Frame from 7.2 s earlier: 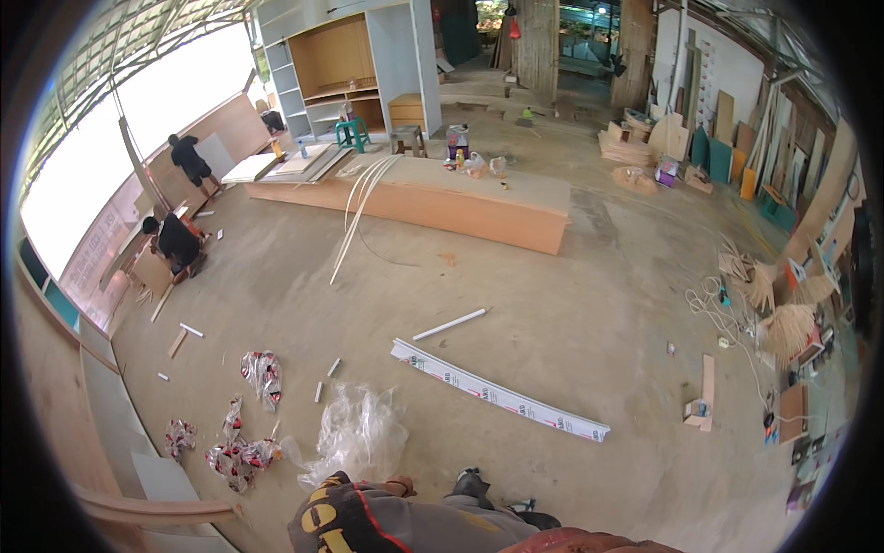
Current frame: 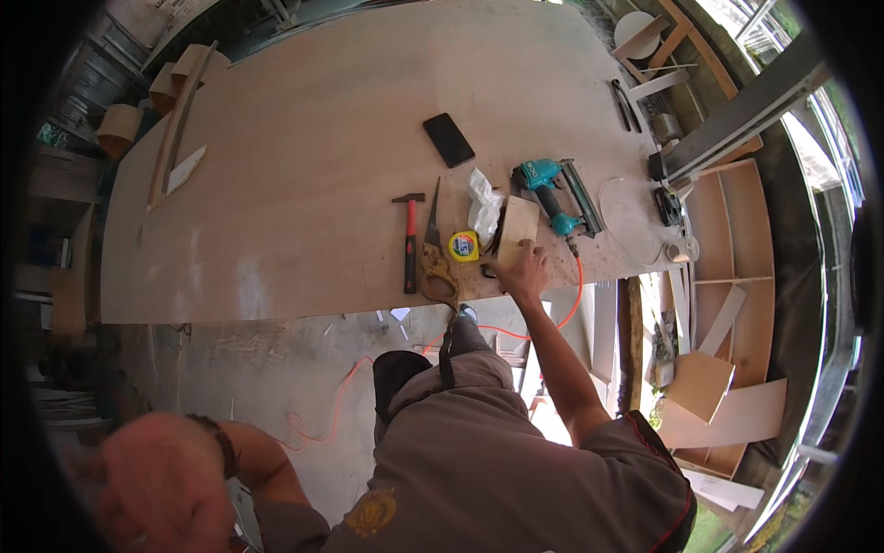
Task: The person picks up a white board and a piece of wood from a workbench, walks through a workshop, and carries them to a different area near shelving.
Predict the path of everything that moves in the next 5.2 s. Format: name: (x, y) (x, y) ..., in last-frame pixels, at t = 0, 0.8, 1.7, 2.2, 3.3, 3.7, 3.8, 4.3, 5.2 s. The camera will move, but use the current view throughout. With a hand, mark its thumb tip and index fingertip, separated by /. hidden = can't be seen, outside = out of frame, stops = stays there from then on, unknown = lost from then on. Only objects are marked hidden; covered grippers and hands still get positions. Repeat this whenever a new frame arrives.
small wooden block: (518, 231) (542, 245) hidden hidden hidden hidden hidden hidden hidden
yellow tape measure: (464, 246) (463, 250) (377, 396) (401, 487) (443, 471) (454, 456) (468, 465) hidden hidden
dark marker pen: (497, 235) (500, 233) (406, 243) hidden outside outside outside outside (359, 526)
left hand: (163, 483)/(90, 411) (469, 267)/(460, 236) (352, 386)/(370, 379) (396, 481)/(404, 484) (433, 477)/(444, 469) (444, 466)/(451, 454) (458, 475)/(464, 464) (505, 503)/(514, 490) (501, 522)/(507, 516)
right hand: (495, 267)/(524, 244) (504, 244)/(510, 241) (413, 246)/(418, 245) (302, 425)/(308, 416) outside/(334, 548) outside outside outside (369, 510)/(368, 498)

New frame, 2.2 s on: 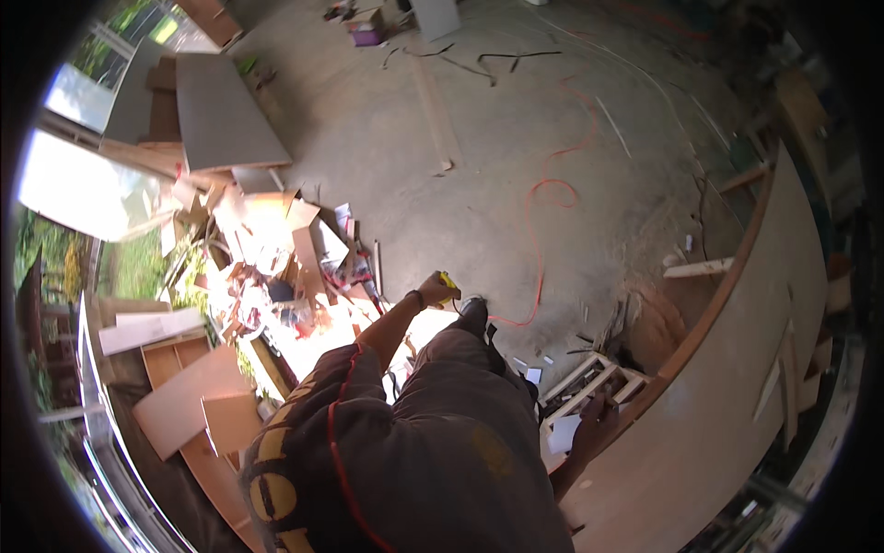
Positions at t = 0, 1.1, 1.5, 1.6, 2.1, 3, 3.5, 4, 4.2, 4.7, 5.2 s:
yellow tape measure: (446, 282) (419, 329) (418, 344) (399, 341) hidden hidden (373, 333) (403, 233) (405, 241) (409, 259) (414, 277)
dark marker pen: hidden (472, 149) (392, 151) (373, 166) (379, 170) (467, 229) (512, 262) (540, 129) (521, 116) (483, 99) (393, 123)
left hand: (459, 297)/(446, 286) (425, 324)/(420, 331) (422, 335)/(423, 344) (402, 331)/(403, 340) (333, 320)/(335, 334) (318, 286)/(316, 294) (386, 317)/(381, 322) (408, 230)/(408, 240) (416, 254)/(415, 266) (421, 235)/(424, 246) (397, 265)/(403, 269)
right hand: (602, 397)/(597, 399) (462, 156)/(473, 158) (385, 160)/(397, 160) (366, 174)/(378, 173) (369, 181)/(382, 181) (473, 279)/(482, 288) (505, 262)/(514, 272) (529, 134)/(540, 139) (513, 120)/(522, 127) (479, 104)/(487, 108) (392, 129)/(400, 131)

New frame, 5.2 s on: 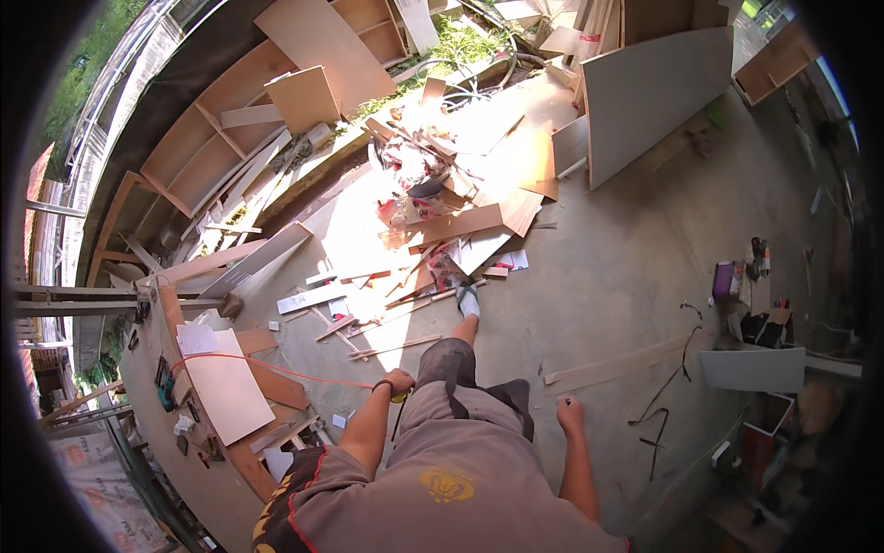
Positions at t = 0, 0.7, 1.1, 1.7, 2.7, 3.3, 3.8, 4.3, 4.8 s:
yellow tape measure: (399, 395) hidden hidden hidden hidden hidden (426, 351) (419, 350) (466, 322)
dark marker pen: (568, 402) (547, 291) (518, 254) (503, 219) (504, 225) hidden hidden hidden hidden
long brown plywood strip: (447, 227) (447, 227) (447, 227) (440, 223) (411, 236) (395, 236) (364, 245) stops
white rectangular board: hidden hidden hidden hidden hidden hidden hidden (406, 206) (373, 225)
left hand: (411, 383)/(411, 383) (463, 328)/(447, 337) (490, 334)/(474, 347) (493, 335)/(482, 347) (486, 351)/(479, 365) (472, 349)/(466, 360) (432, 341)/(428, 350) (425, 341)/(422, 351) (439, 348)/(438, 359)
right hand: (560, 401)/(558, 405) (540, 290)/(543, 296) (518, 255)/(521, 258) (493, 223)/(502, 217) (501, 230)/(503, 223) (469, 230)/(466, 225) (396, 234)/(388, 227) (399, 220)/(390, 215) (395, 223)/(391, 216)

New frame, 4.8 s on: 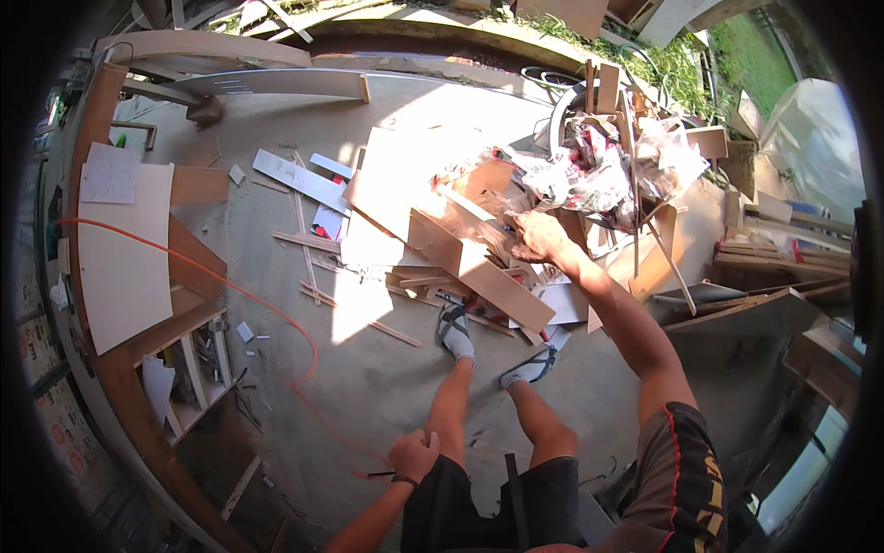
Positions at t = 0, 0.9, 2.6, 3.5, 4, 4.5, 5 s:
yellow tape measure: (507, 495) (694, 552) (762, 465) (758, 440) (759, 449) (760, 457) (751, 467)
dark marker pen: hidden outside (737, 491) hidden hidden hidden (724, 505)
white rectangular board: (481, 210) (734, 520) (762, 467) (757, 441) (756, 452) (755, 462) (749, 470)
left hand: (433, 436)/(422, 445) (711, 549)/(704, 531) (766, 462)/(762, 465) (762, 438)/(758, 441) (754, 451)/(753, 448) (756, 463)/(757, 458) (748, 471)/(748, 469)
right hand: (515, 243)/(516, 224) outside (740, 490)/(736, 488) (720, 489)/(715, 491) (726, 490)/(723, 489) (721, 486)/(719, 485) (724, 507)/(722, 505)

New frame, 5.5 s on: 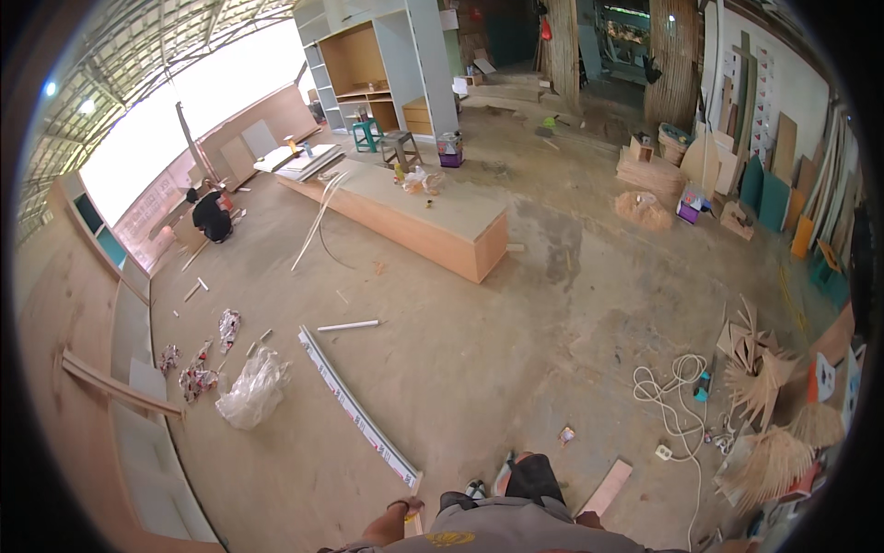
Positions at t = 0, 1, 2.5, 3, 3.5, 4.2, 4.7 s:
yellow tape measure: hidden hidden (488, 147) (480, 128) (471, 124) hidden hidden
white rectangular board: (413, 520) (493, 284) (486, 144) (477, 127) (453, 119) (425, 111) hidden
left hand: (424, 507)/(422, 506) (495, 277)/(491, 283) (491, 142)/(488, 149) (481, 125)/(479, 131) (474, 121)/(474, 127) (428, 109)/(428, 112) (413, 115)/(415, 119)
right hand: (574, 525)/(575, 526) (600, 271)/(599, 275) (550, 147)/(553, 151) (532, 125)/(534, 128) (489, 105)/(492, 107) (439, 106)/(442, 108) (400, 105)/(402, 107)

